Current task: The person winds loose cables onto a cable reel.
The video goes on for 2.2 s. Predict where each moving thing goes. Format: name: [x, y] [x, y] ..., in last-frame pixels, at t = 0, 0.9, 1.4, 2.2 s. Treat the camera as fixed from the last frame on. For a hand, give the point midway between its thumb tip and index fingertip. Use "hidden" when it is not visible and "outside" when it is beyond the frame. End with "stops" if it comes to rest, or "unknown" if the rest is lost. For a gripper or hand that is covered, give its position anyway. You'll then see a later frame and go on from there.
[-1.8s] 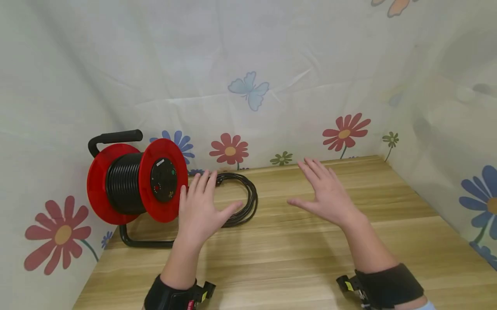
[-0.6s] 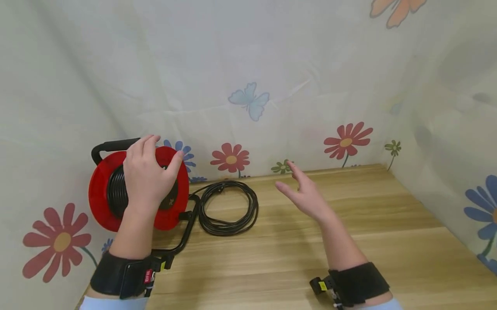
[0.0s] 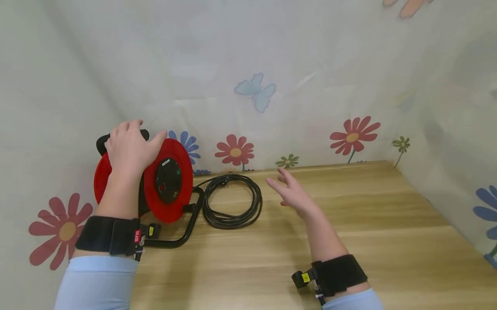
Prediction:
red cable reel: [146, 183] [146, 179] [149, 182] [162, 182]
left hand: [159, 127] [153, 131] [156, 136] [165, 130]
right hand: [275, 174] [262, 180] [264, 182] [267, 179]

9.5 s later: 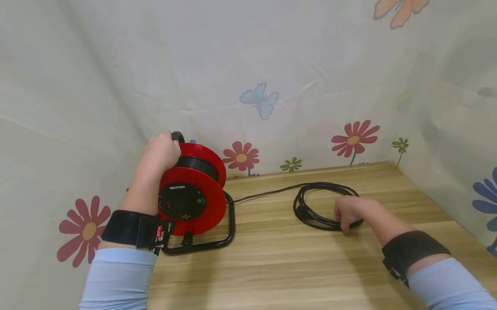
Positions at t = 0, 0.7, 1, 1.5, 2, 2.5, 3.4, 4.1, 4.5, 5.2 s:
left hand: [180, 142] [166, 142] [170, 165] [182, 212] [197, 233] [201, 237] [203, 236] [203, 237] [203, 238] [195, 237]
right hand: [345, 225] [321, 202] [298, 182] [258, 187] [243, 202] [238, 204] [245, 204] [277, 189] [290, 182] [286, 185]

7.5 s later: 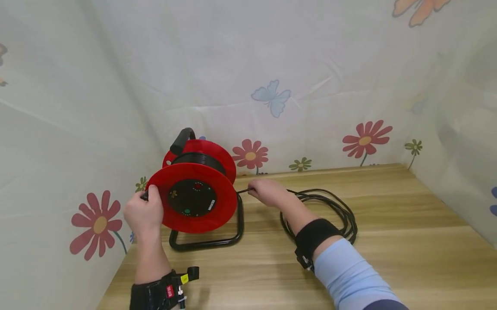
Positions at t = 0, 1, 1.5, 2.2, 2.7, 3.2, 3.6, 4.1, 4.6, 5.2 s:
coil of black cable: [318, 219] [318, 221] [318, 221] [316, 224] [316, 224] [316, 224] [317, 223] [311, 222] stops
left hand: [160, 193] [159, 195] [161, 192] [173, 177] [194, 172] [218, 181] [227, 193] [235, 205] stops
right hand: [254, 193] [317, 176] [315, 179] [299, 182] [286, 184] [272, 185] [261, 189] [252, 193] [256, 193] [285, 184]

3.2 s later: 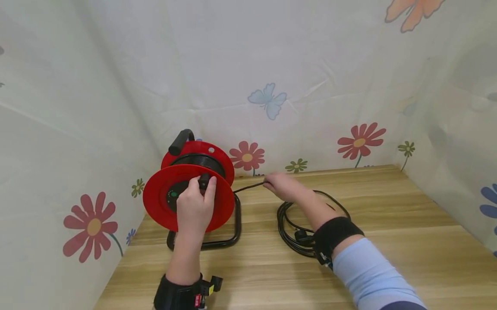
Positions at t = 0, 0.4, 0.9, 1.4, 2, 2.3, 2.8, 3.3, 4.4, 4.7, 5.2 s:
coil of black cable: [312, 224] [312, 223] [307, 223] [305, 223] [304, 222] [304, 220] [305, 218] [307, 217] [305, 219] [301, 219] [294, 220]
left hand: [215, 182] [224, 194] [232, 206] [232, 206] [232, 207] [232, 208] [232, 209] [232, 209] [230, 229] [225, 234] [216, 241]
right hand: [269, 186] [258, 190] [248, 194] [253, 194] [282, 185] [298, 181] [318, 182] [315, 181] [297, 185] [290, 184] [279, 185]

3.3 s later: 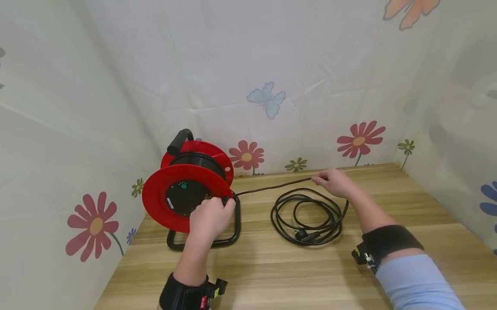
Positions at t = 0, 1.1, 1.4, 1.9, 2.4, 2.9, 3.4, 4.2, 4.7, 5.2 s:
coil of black cable: [307, 216] [305, 218] [301, 218] [294, 219] [284, 220] [276, 223] [271, 226] [274, 225] [278, 223] [287, 222]
left hand: [231, 208] [230, 228] [225, 234] [215, 240] [200, 243] [186, 237] [176, 232] stops
right hand: [315, 180] [296, 184] [289, 183] [279, 184] [267, 187] [254, 190] [246, 193] [267, 185] [293, 184] [304, 176]

